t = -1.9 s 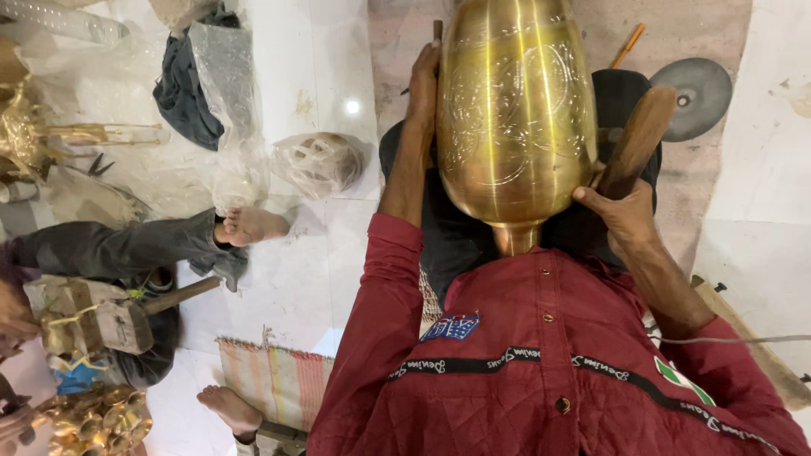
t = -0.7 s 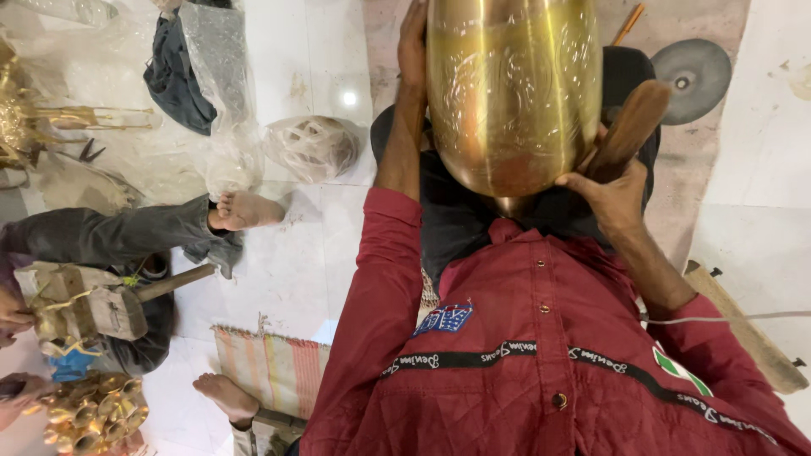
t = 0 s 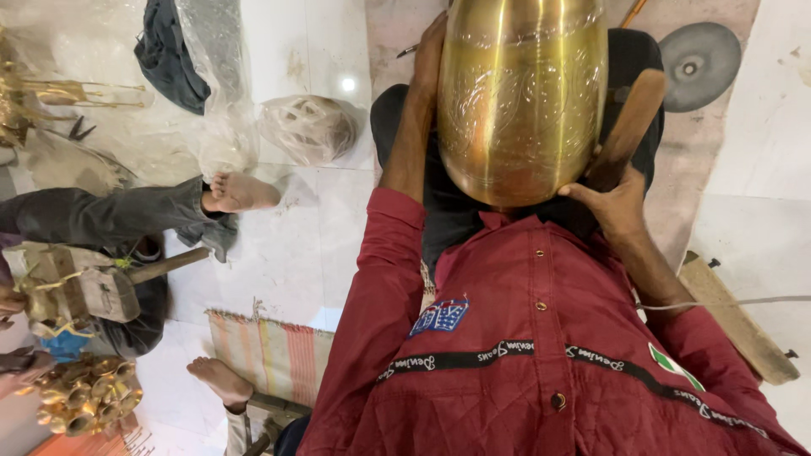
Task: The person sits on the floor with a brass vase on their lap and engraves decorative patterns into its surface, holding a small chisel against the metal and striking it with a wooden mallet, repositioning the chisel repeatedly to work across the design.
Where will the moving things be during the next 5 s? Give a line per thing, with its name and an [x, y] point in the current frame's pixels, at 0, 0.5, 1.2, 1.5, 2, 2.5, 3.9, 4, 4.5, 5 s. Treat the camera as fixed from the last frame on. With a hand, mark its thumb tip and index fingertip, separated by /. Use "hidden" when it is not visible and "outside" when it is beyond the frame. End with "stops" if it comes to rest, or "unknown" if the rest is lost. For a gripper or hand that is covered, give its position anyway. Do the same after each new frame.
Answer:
wooden mallet stick: [629, 129] [613, 117] [648, 93] [635, 110] [629, 109] [615, 82] [660, 53] [679, 57] [714, 100] [654, 86]
small metal chisel: hidden hidden [431, 30] [408, 35] [496, 47] [517, 42] [544, 48] [547, 47] [560, 56] [562, 76]
left hand: outside [448, 5]/[472, 5] [435, 21]/[458, 15] [419, 28]/[432, 28] [507, 77]/[498, 30] [523, 70]/[514, 15] [524, 71]/[539, 40] [526, 74]/[537, 40] [533, 76]/[561, 31] [544, 87]/[578, 47]
right hand: [565, 185]/[587, 153] [568, 167]/[585, 161] [573, 159]/[596, 131] [580, 164]/[600, 150] [631, 170]/[665, 122] [663, 142]/[666, 95] [718, 71]/[692, 37] [723, 74]/[693, 39] [718, 126]/[721, 73] [694, 153]/[719, 99]

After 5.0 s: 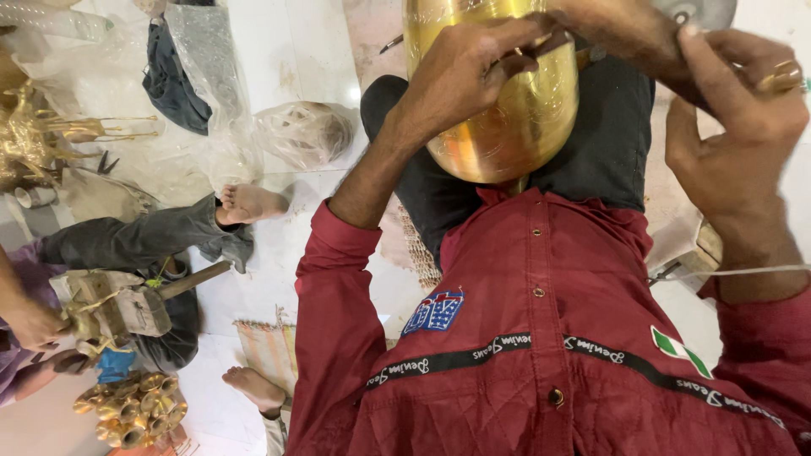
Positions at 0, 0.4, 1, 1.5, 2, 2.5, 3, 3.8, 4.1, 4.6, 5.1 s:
wooden mallet stick: [640, 41] [707, 73] [686, 85] [714, 88] [638, 105] [641, 113] [636, 117] [621, 34] [611, 13] [699, 18] [681, 64]
small metal chisel: [545, 46] [554, 50] [560, 57] [563, 72] [557, 88] [555, 102] [546, 110] [506, 14] [506, 14] [536, 20] [567, 39]
left hand: [529, 60]/[556, 14] [531, 68]/[563, 23] [541, 69]/[579, 38] [540, 87]/[580, 49] [528, 89]/[580, 68] [524, 100]/[574, 88] [521, 101]/[559, 92] [511, 41]/outside [510, 42]/outside [516, 42]/outside [530, 50]/[578, 22]
right hand: [694, 104]/[707, 42] [685, 114]/[719, 54] [673, 141]/[710, 85] [658, 149]/[702, 101] [645, 164]/[692, 126] [645, 173]/[683, 138] [641, 181]/[673, 140] [675, 94]/[664, 43] [715, 65]/[678, 13] [721, 43]/outside [684, 117]/[712, 56]

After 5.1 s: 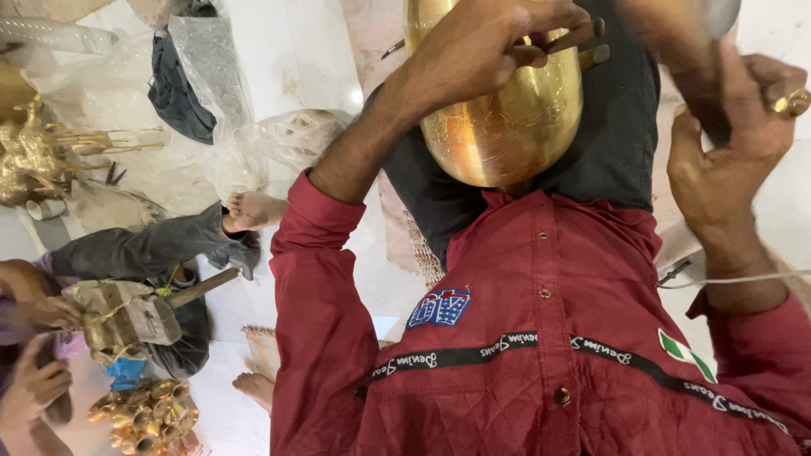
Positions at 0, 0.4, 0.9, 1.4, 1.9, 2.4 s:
wooden mallet stick: [684, 61] [645, 90] [628, 90] [662, 67] [751, 24] hidden
small metal chisel: [568, 39] [568, 68] [569, 53] [566, 51] [534, 21] [489, 49]
left hand: [531, 51]/[579, 22] [537, 64]/[581, 48] [527, 58]/[582, 32] [527, 55]/[582, 41] [505, 47]/outside [498, 69]/[487, 31]
right hand: [689, 113]/[716, 52] [659, 154]/[706, 115] [642, 153]/[655, 103] [683, 129]/[710, 74] [720, 50]/[701, 10] [712, 18]/outside

